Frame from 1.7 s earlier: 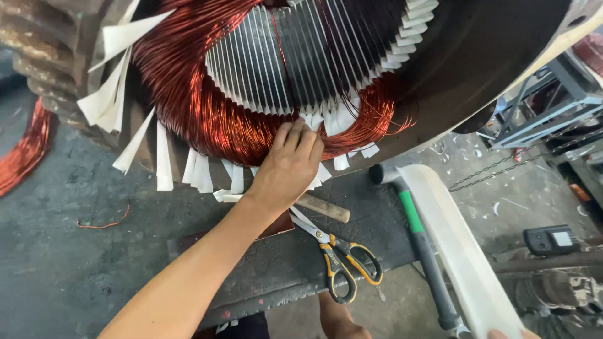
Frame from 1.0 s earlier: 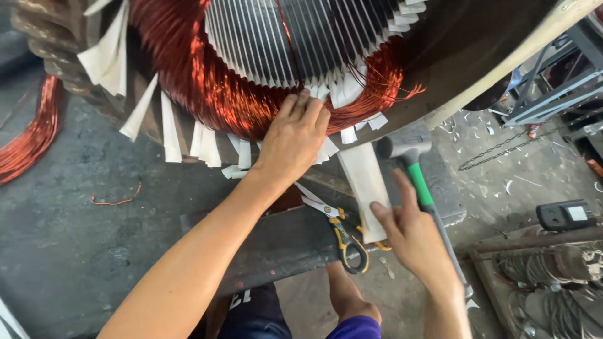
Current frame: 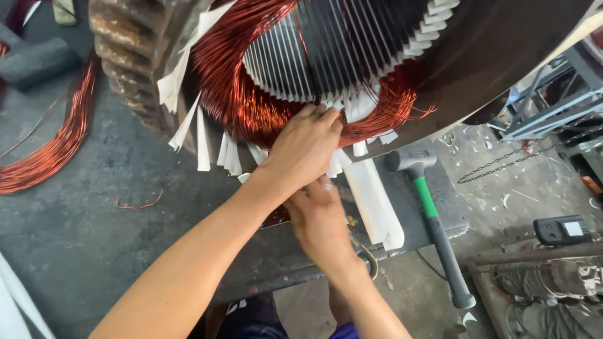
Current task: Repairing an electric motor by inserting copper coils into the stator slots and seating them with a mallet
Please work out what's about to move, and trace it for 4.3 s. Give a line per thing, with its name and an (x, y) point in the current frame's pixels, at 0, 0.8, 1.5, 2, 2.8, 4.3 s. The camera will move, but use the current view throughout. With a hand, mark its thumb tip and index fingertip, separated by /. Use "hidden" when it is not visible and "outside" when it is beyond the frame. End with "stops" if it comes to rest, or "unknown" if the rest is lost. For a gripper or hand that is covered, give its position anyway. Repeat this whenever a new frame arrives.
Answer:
small folded white paper strip: hidden (370, 205) (358, 108) (333, 108) (330, 107) (323, 105)
left hand: (328, 140)/(332, 133) (336, 137)/(335, 123) (333, 137)/(338, 122) (334, 136)/(336, 125) (334, 136)/(335, 121) (334, 140)/(335, 126)
right hand: (286, 200)/(287, 195) (382, 213)/(381, 218) (357, 121)/(379, 98) (342, 111)/(344, 108) (341, 101)/(338, 108) (329, 108)/(331, 111)

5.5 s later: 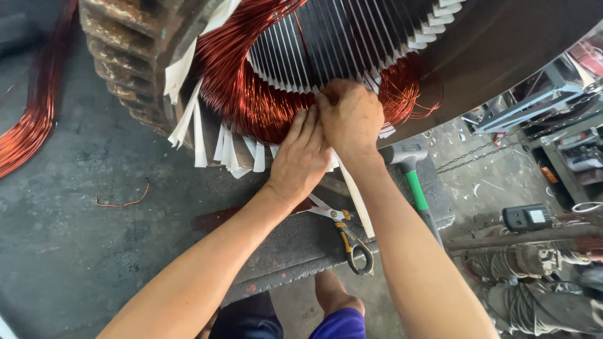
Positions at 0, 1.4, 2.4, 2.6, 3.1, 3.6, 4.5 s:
small folded white paper strip: (317, 91) (315, 92) (314, 93) (317, 95) (326, 99) stops
left hand: (323, 141)/(332, 124) (314, 132)/(315, 133) (319, 135)/(312, 129) (315, 135)/(311, 126) (327, 145)/(317, 114) (332, 152)/(334, 112) (328, 151)/(339, 112)
right hand: (321, 98)/(322, 96) (314, 97)/(323, 99) (314, 93)/(319, 97) (318, 99)/(319, 98) (378, 175)/(378, 134) outside (403, 192)/(413, 181)

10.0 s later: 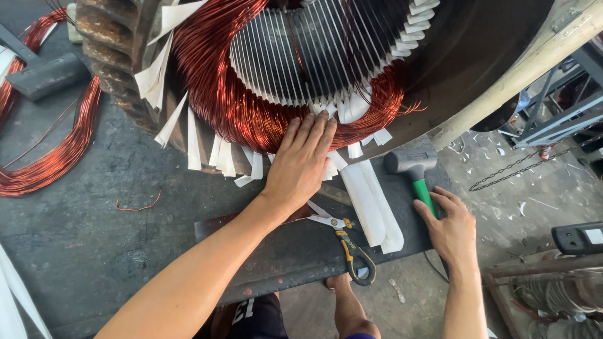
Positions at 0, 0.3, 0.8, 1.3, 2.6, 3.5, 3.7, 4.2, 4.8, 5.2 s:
left hand: (326, 159)/(334, 121) (327, 159)/(335, 123) (326, 158)/(334, 123) (290, 195)/(278, 186) (272, 228)/(263, 218) stops

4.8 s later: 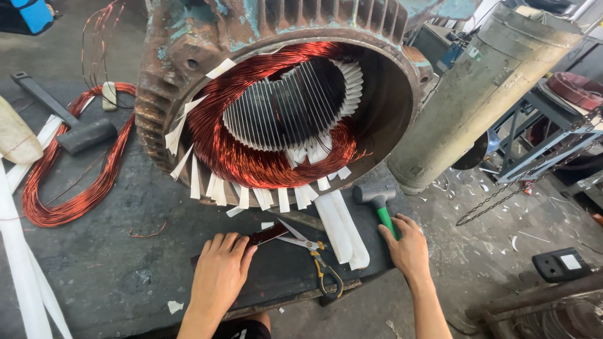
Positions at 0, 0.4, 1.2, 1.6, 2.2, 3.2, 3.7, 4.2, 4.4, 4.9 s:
green-handled rubber mallet: (385, 219) (385, 219) (385, 219) (385, 219) (388, 222) (310, 136) (309, 140) (309, 163) (314, 151) (316, 144)
dark red flat bar: (252, 240) (252, 240) (252, 240) (253, 245) (284, 265) (276, 147) (278, 148) (282, 158) (282, 152) (281, 149)
left hand: (254, 249)/(245, 240) (254, 248)/(246, 240) (255, 247)/(246, 241) (250, 257)/(240, 241) (286, 279)/(282, 257) (289, 158)/(285, 157) (288, 155)/(288, 158) (297, 156)/(292, 161) stops
right hand: (381, 226)/(389, 221) (382, 227)/(391, 221) (383, 228)/(391, 221) (383, 226)/(391, 220) (385, 231)/(395, 225) (305, 143)/(301, 112) (303, 146)/(297, 116) (303, 167)/(296, 143) (310, 160)/(303, 131) (307, 147)/(302, 118)

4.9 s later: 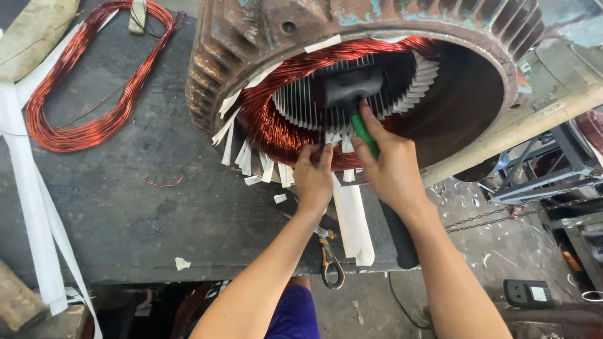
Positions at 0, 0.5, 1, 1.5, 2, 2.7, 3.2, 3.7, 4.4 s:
green-handled rubber mallet: (368, 141) (350, 156) (356, 153) (356, 151) (352, 153) (373, 143) (352, 160) (351, 163) (370, 137)
dark red flat bar: (322, 132) (322, 147) (319, 152) (321, 142) (325, 138) (324, 131) (326, 143) (321, 143) (321, 137)
left hand: (331, 145)/(327, 148) (333, 180)/(320, 154) (327, 192)/(326, 186) (328, 187)/(321, 167) (336, 177)/(326, 170) (331, 176)/(322, 171) (328, 173)/(322, 166) (331, 177)/(329, 180) (336, 185)/(326, 178)
right hand: (355, 140)/(359, 108) (342, 162)/(342, 135) (343, 154)/(343, 129) (344, 152)/(342, 129) (344, 153)/(341, 129) (362, 142)/(367, 110) (338, 153)/(332, 129) (341, 158)/(337, 135) (358, 132)/(356, 104)

